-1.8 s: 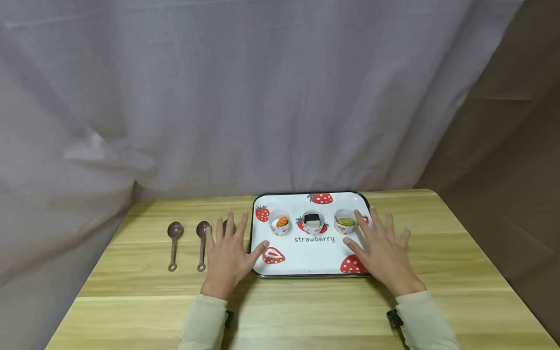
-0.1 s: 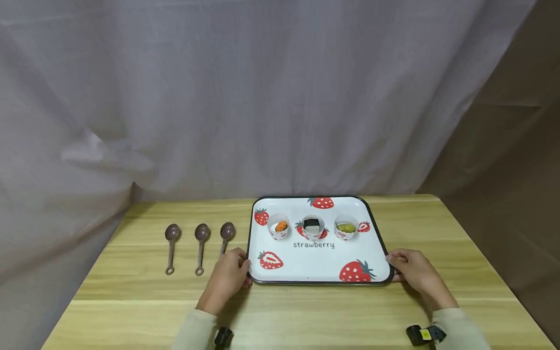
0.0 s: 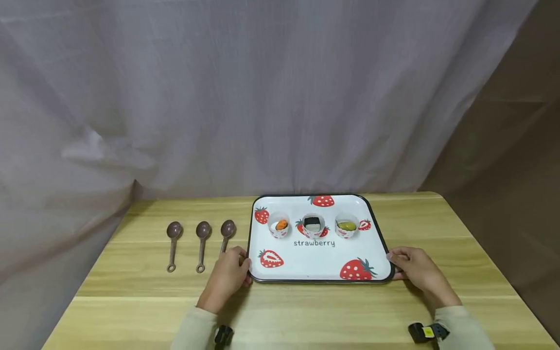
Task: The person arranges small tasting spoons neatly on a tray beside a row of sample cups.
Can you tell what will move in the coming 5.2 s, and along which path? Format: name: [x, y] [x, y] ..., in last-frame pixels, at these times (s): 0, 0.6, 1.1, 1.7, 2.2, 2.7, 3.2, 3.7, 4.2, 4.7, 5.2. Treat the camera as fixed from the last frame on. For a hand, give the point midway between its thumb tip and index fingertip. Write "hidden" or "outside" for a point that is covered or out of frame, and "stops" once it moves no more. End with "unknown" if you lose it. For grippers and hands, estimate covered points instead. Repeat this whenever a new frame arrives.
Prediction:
brown plastic spoon: [225, 241] [225, 241] [225, 242] [226, 242] [223, 244] [223, 243] [225, 235] [230, 234] [238, 231] [250, 227] [261, 222]
left hand: [260, 260] [234, 243] [228, 261] [232, 264] [232, 265] [234, 261] [235, 256] [239, 256] [247, 253] [258, 250] [267, 244]

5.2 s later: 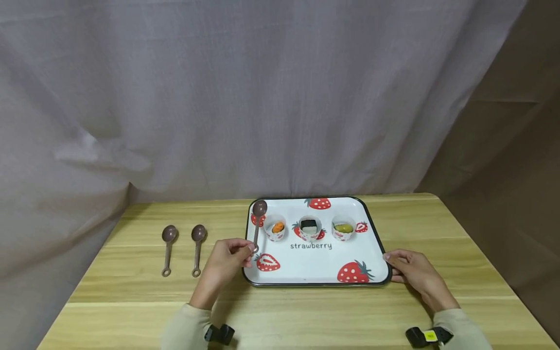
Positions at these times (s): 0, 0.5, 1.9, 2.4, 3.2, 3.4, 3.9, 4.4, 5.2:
brown plastic spoon: [257, 225] [267, 222] [289, 221] [292, 231] stops
left hand: [263, 247] [272, 245] [296, 247] [299, 252] [297, 254] [296, 252] [276, 237] [240, 240] [206, 261]

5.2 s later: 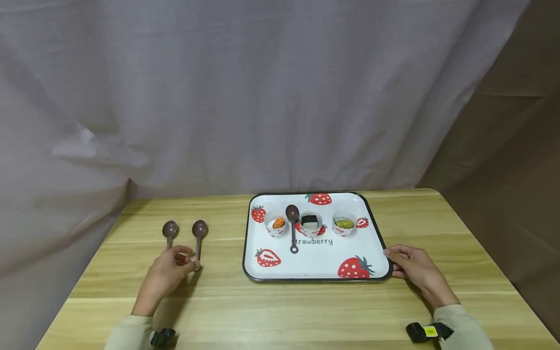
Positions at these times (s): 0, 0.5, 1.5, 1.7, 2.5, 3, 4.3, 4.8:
brown plastic spoon: [199, 244] [200, 242] [206, 231] [211, 227] [242, 212] [259, 210] [293, 215] [305, 217]
left hand: [207, 257] [209, 261] [217, 251] [222, 247] [252, 232] [268, 231] [301, 236] [314, 239]

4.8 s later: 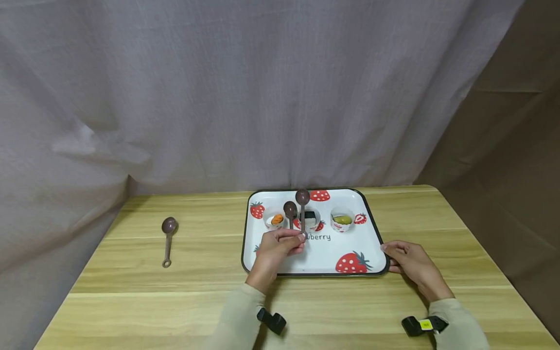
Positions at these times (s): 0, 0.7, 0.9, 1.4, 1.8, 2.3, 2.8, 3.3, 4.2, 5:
brown plastic spoon: [303, 213] [321, 217] [324, 218] [325, 223] stops
left hand: [312, 235] [332, 239] [335, 239] [337, 241] [337, 245] [333, 244] [308, 226] [258, 226] [176, 244] [177, 253]

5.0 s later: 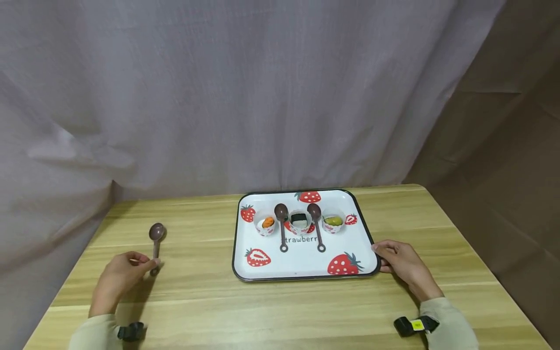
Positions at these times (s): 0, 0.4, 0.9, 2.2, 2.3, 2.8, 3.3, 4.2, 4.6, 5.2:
brown plastic spoon: [157, 247] [157, 247] [157, 247] [170, 236] [173, 234] [185, 224] [201, 220] [227, 217] [238, 217] [249, 219]
left hand: [165, 260] [170, 260] [170, 263] [186, 252] [188, 249] [197, 237] [213, 236] [241, 234] [251, 234] [261, 237]

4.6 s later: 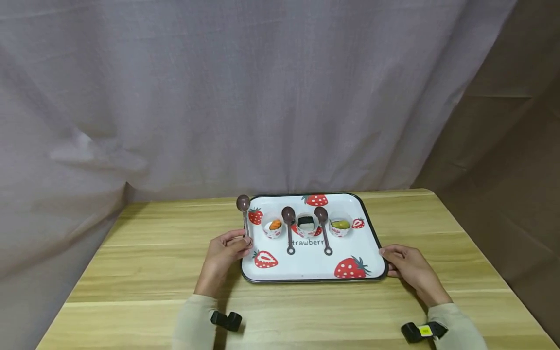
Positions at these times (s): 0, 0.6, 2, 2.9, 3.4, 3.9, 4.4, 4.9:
brown plastic spoon: [246, 219] [256, 220] [290, 214] [307, 215] [322, 218] [335, 218] [345, 217] [356, 219]
left hand: [258, 236] [268, 238] [303, 236] [321, 238] [336, 239] [346, 241] [359, 239] [373, 240]

